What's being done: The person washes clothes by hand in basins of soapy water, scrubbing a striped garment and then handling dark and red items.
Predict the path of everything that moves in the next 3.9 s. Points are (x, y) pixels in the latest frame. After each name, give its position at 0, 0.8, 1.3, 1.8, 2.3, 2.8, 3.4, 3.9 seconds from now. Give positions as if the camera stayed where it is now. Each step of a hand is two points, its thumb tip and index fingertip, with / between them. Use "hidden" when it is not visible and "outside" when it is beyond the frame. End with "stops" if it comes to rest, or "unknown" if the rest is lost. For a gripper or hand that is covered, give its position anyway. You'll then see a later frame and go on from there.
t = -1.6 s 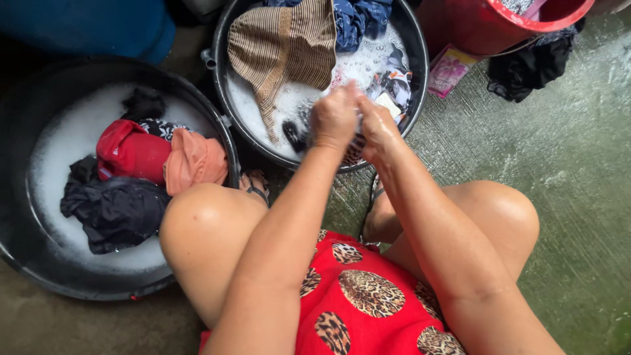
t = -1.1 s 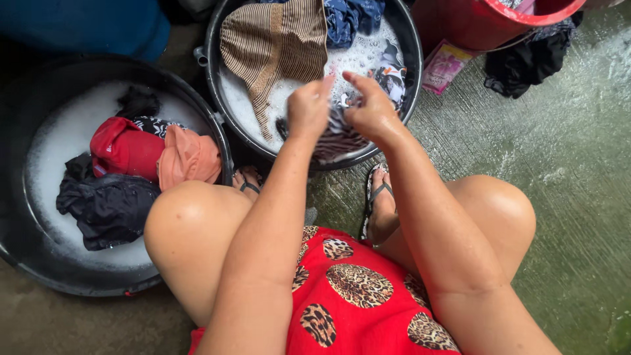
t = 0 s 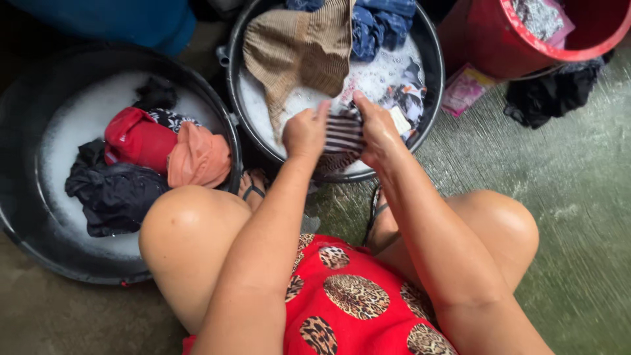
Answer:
black and white striped garment: (341, 135) (341, 119) (348, 114) (331, 135) (341, 157) (327, 143) (342, 120) (340, 151)
left hand: (328, 100)/(322, 119) (327, 118)/(323, 117) (331, 131)/(326, 121) (323, 86)/(328, 110) (341, 99)/(341, 117) (318, 91)/(315, 107) (333, 98)/(339, 112) (332, 98)/(337, 104)
right hand: (347, 107)/(346, 108) (339, 117)/(350, 76) (360, 74)/(362, 73) (332, 100)/(333, 101) (345, 108)/(339, 114) (323, 126)/(324, 112) (352, 76)/(351, 89) (333, 120)/(336, 117)

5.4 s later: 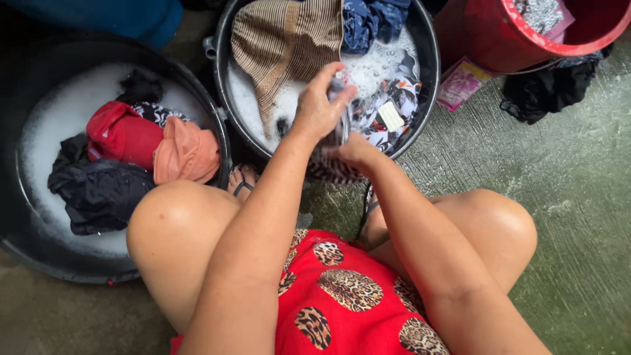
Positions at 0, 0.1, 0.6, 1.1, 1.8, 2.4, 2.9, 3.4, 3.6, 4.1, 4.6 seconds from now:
black and white striped garment: (336, 136) (341, 132) (347, 138) (336, 123) (348, 88) (368, 113) (334, 109) (330, 105) (325, 96) (330, 99) (343, 89)
left hand: (349, 86)/(337, 72) (342, 87)/(334, 85) (358, 107)/(344, 94) (307, 93)/(305, 99) (314, 98)/(300, 91) (355, 84)/(376, 82) (293, 83)/(317, 93) (285, 79)/(315, 84) (300, 73)/(320, 76) (298, 78)/(313, 69) (367, 112)/(330, 54)
right hand: (324, 144)/(330, 141) (327, 125)/(330, 129) (362, 89)/(356, 103) (364, 87)/(344, 99) (400, 39)/(377, 31) (372, 81)/(338, 81) (370, 82)/(342, 76) (373, 82)/(338, 83) (374, 91)/(342, 107) (367, 90)/(338, 85) (384, 70)/(344, 75)

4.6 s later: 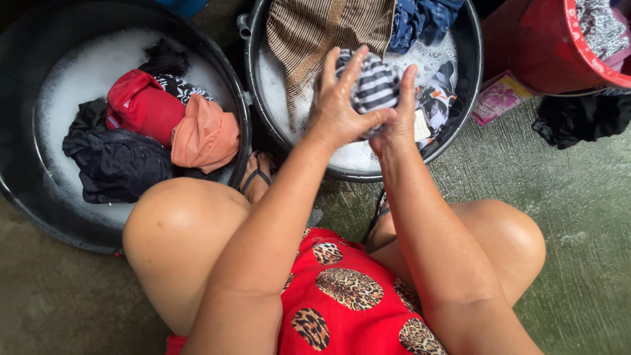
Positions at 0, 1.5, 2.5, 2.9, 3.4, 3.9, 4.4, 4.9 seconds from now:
black and white striped garment: (369, 87) (361, 98) (366, 108) (376, 113) (373, 111) (329, 96) (272, 93) (216, 117)
left hand: (391, 114)/(361, 48) (365, 75)/(348, 77) (377, 81)/(361, 82) (392, 83)/(374, 81) (386, 79)/(369, 78) (323, 74)/(307, 74) (249, 79)/(237, 85) (182, 106)/(180, 112)
right hand: (415, 72)/(371, 72) (382, 73)/(377, 74) (394, 89)/(388, 90) (409, 97)/(404, 99) (410, 93)/(397, 90) (357, 71)/(340, 74) (287, 65)/(274, 72) (213, 89)/(211, 90)

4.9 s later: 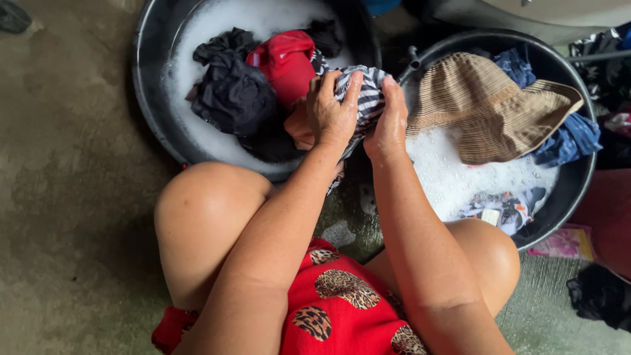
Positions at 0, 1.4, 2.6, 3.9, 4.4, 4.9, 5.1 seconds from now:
black and white striped garment: (363, 99) (342, 64) stops
white floral patterned garment: (503, 207) (503, 207) (503, 207) (495, 213) (473, 213) (444, 211) (458, 208)
white soap bar: (490, 217) (490, 217) (490, 217) (475, 212) hidden hidden hidden
small black scrubber: (409, 157) (409, 157) hidden (402, 172) (479, 161) (480, 126) (462, 128)
left hand: (361, 75)/(345, 76) (321, 81)/(316, 76) (441, 152)/(440, 151) (390, 182)/(388, 178) (455, 161)/(450, 160) (449, 147)/(444, 138) (444, 146)/(437, 155)
right hand: (391, 79)/(381, 77) (337, 109)/(343, 84) (429, 180)/(450, 162) (451, 210)/(479, 203) (439, 207)/(463, 212) (420, 201)/(425, 199) (432, 184)/(429, 178)

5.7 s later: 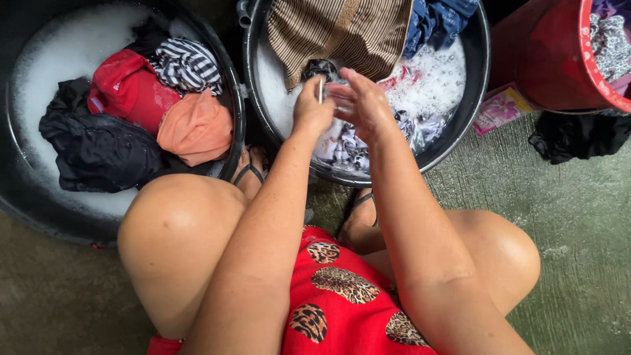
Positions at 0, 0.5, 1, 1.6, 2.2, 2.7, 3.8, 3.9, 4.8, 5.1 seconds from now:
white floral patterned garment: (360, 143) (347, 125) (354, 102) (377, 95) (354, 140) (357, 114) (344, 129) (325, 115) (350, 133) (348, 126)
white soap bar: (320, 91) (320, 98) hidden hidden (348, 92) (331, 82) (335, 75) (337, 72) (352, 55) (369, 52)
left hand: (335, 100)/(320, 76) (336, 109)/(332, 94) (336, 86)/(341, 78) (347, 74)/(360, 68) (364, 86)/(360, 87) (329, 87)/(328, 67) (344, 78)/(337, 63) (371, 98)/(368, 80) (322, 46)/(317, 34) (349, 69)/(349, 97)
right hand: (356, 74)/(346, 76) (344, 97)/(343, 102) (359, 91)/(364, 79) (410, 77)/(410, 52) (348, 119)/(355, 82) (364, 79)/(366, 70) (352, 92)/(340, 90) (376, 93)/(371, 84) (368, 98)/(369, 102) (370, 81)/(364, 83)

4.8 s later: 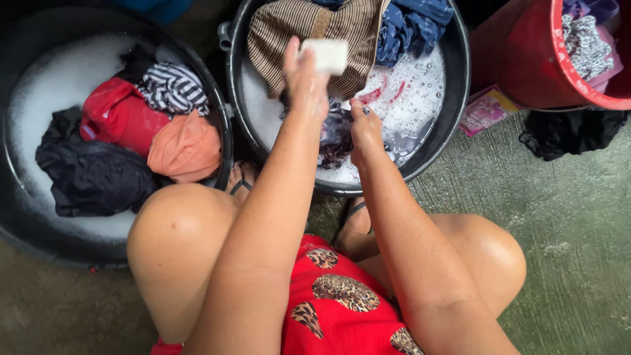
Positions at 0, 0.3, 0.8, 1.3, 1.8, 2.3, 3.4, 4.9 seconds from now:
white floral patterned garment: (337, 133) (334, 126) (359, 118) (352, 98) (299, 127) (211, 124) (216, 148) (220, 140)
left hand: (304, 54)/(299, 43) (331, 73)/(335, 100) (335, 74)/(353, 86) (319, 57)/(349, 81) outside/(292, 5) (102, 62)/(116, 56) (92, 185)/(121, 148) (106, 163)/(122, 153)
right hand: (352, 99)/(355, 103) (351, 82)/(346, 84) (357, 63)/(360, 75) (346, 24)/(345, 36) outside (120, 39)/(128, 39) (40, 153)/(79, 150) (73, 158)/(98, 163)

